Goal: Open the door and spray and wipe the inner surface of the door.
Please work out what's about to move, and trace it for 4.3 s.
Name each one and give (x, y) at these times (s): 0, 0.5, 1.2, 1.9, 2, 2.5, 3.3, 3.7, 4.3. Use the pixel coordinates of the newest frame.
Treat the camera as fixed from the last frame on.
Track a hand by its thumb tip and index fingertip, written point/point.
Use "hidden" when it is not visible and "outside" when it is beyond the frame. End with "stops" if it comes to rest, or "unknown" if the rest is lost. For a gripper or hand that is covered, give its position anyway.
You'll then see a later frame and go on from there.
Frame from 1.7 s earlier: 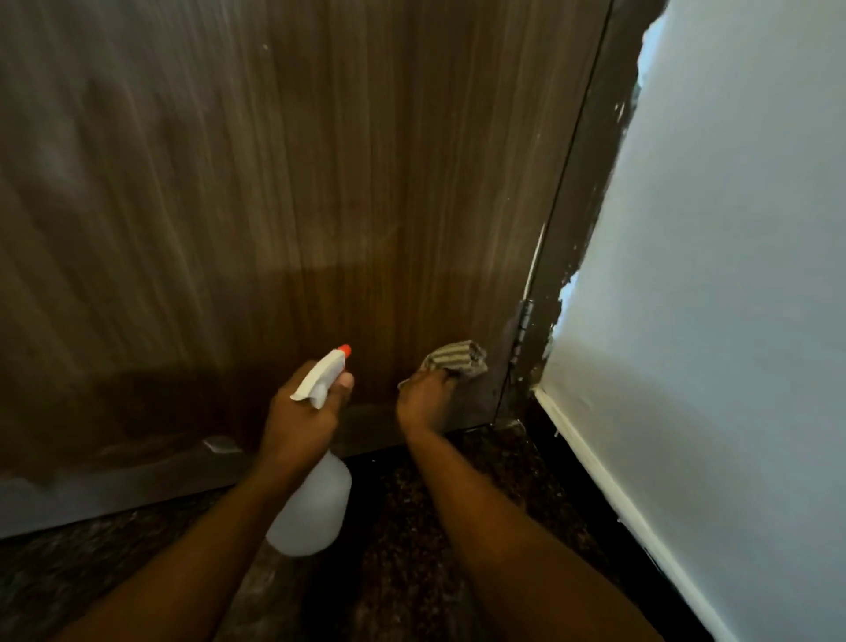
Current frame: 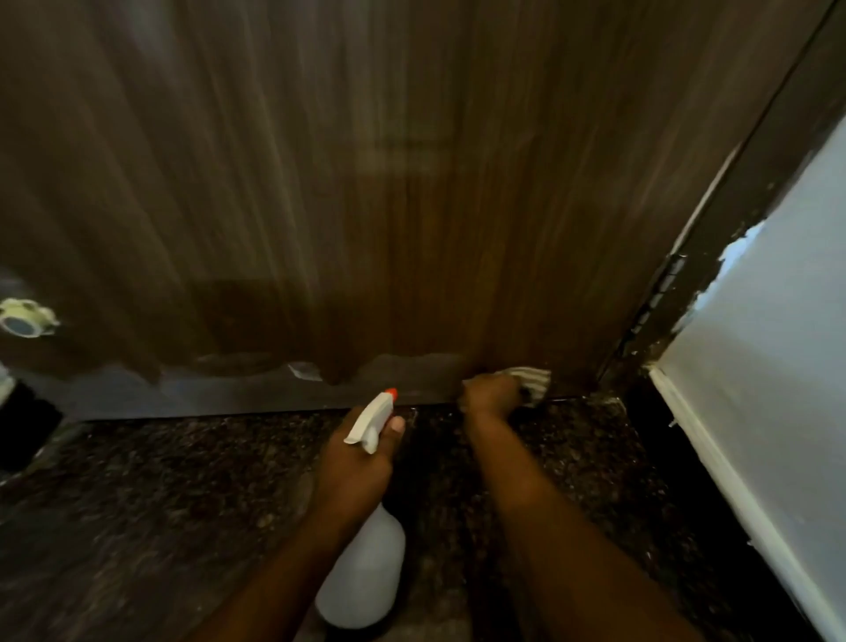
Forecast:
white spray bottle with orange nozzle: (366, 523) (275, 540) (216, 591) (120, 578) (95, 580) (111, 573) (43, 583) outside outside
striped cloth: (522, 385) (445, 374) (353, 388) (267, 392) (244, 392) (244, 372) (111, 390) (142, 402) (69, 405)
left hand: (402, 418)/(385, 393) (305, 418)/(296, 391) (242, 454)/(232, 430) (135, 438)/(137, 411) (111, 441)/(111, 416) (130, 445)/(136, 420) (33, 459)/(39, 447) outside outside
right hand: (484, 374)/(483, 377) (461, 441)/(433, 403) (379, 399)/(355, 392) (277, 407)/(275, 397) (252, 409)/(252, 401) (263, 392)/(223, 370) (130, 416)/(125, 399) (160, 421)/(158, 405) (96, 420)/(52, 405)

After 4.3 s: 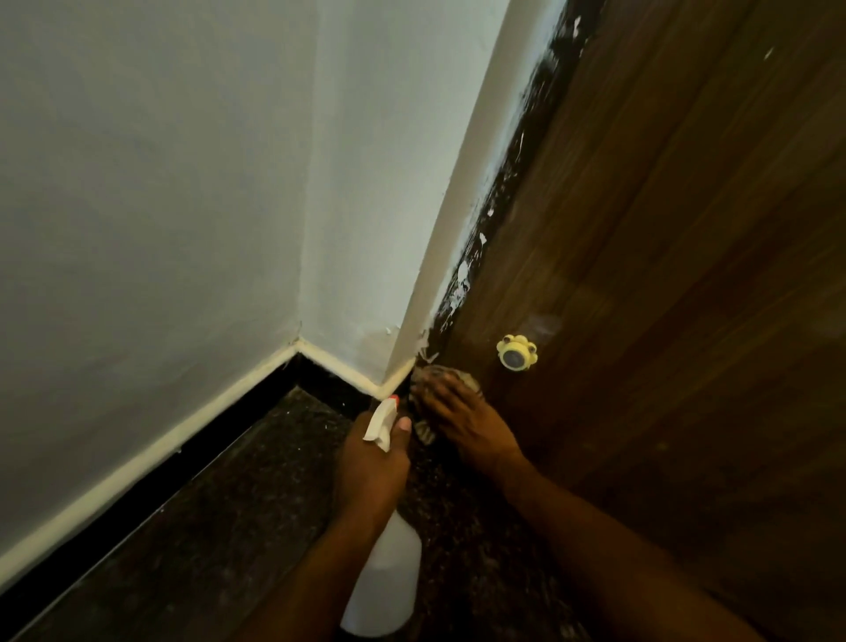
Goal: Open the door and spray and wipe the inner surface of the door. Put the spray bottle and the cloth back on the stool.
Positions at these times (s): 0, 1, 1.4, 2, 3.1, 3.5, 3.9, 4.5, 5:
white spray bottle with orange nozzle: (383, 529) (486, 589) (494, 547) hidden hidden hidden hidden hidden hidden
striped cloth: (438, 397) (727, 613) (619, 513) outside hidden hidden hidden hidden hidden
brown wooden door: (687, 304) (687, 304) (687, 304) (687, 304) outside hidden hidden hidden hidden
left hand: (405, 419)/(393, 403) (528, 491)/(518, 464) (544, 458)/(531, 434) outside unknown
right hand: (451, 423)/(425, 389) outside/(720, 628) (631, 541)/(619, 502) outside unknown

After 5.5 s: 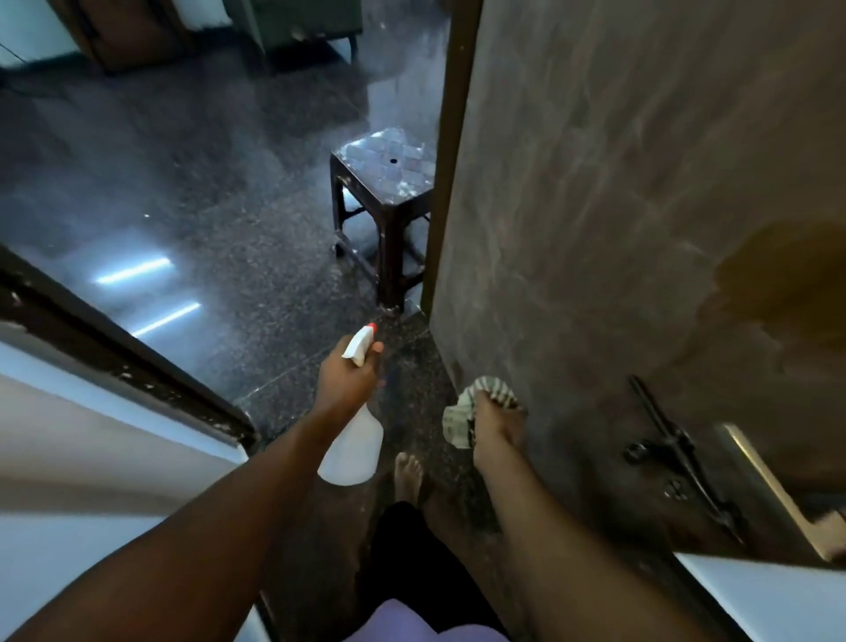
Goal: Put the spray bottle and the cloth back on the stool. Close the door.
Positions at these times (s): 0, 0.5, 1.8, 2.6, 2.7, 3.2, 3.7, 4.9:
white spray bottle with orange nozzle: (353, 417) (315, 202) (372, 119) hidden hidden hidden hidden hidden
striped cloth: (476, 408) (397, 203) (399, 136) hidden hidden hidden hidden hidden
brown wooden door: (634, 265) (634, 265) (634, 265) (634, 265) (634, 265) outside outside (812, 452)
left hand: (379, 345)/(371, 331) (322, 149)/(315, 144) (387, 119)/(363, 117) (564, 266)/(568, 265) (650, 286)/(657, 279) outside outside (399, 550)/(402, 535)
right hand: (475, 385)/(509, 408) (392, 204)/(410, 204) (395, 155)/(414, 151) (533, 313)/(535, 335) (571, 345)/(580, 365) (787, 517)/(832, 543) (753, 631)/outside (322, 534)/(335, 557)

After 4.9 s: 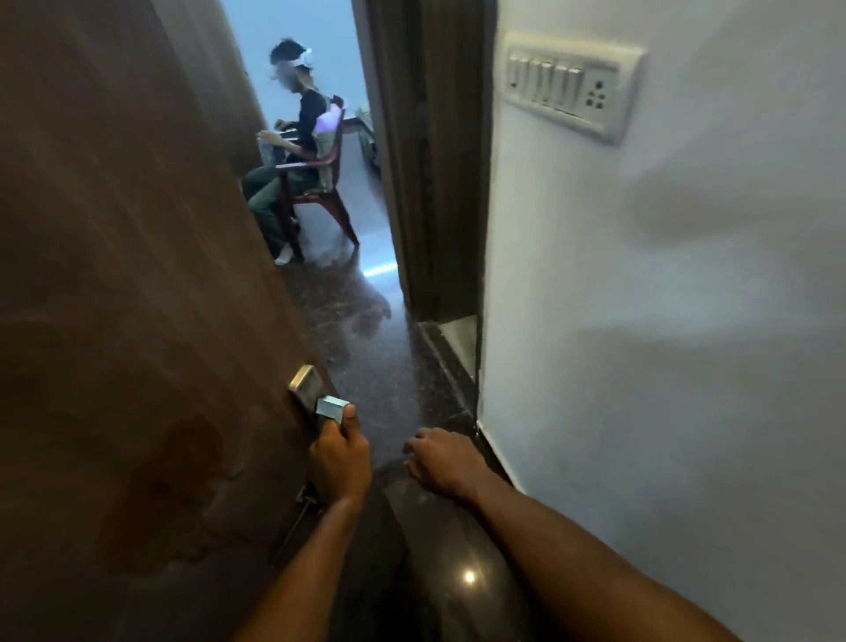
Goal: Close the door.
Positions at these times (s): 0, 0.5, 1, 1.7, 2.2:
brown wooden door: (132, 344) (232, 578) outside hidden hidden
left hand: (347, 404)/(353, 430) (468, 492)/(457, 491) outside/(593, 621) outside outside
right hand: (408, 455)/(407, 447) (525, 604)/(528, 586) outside outside outside

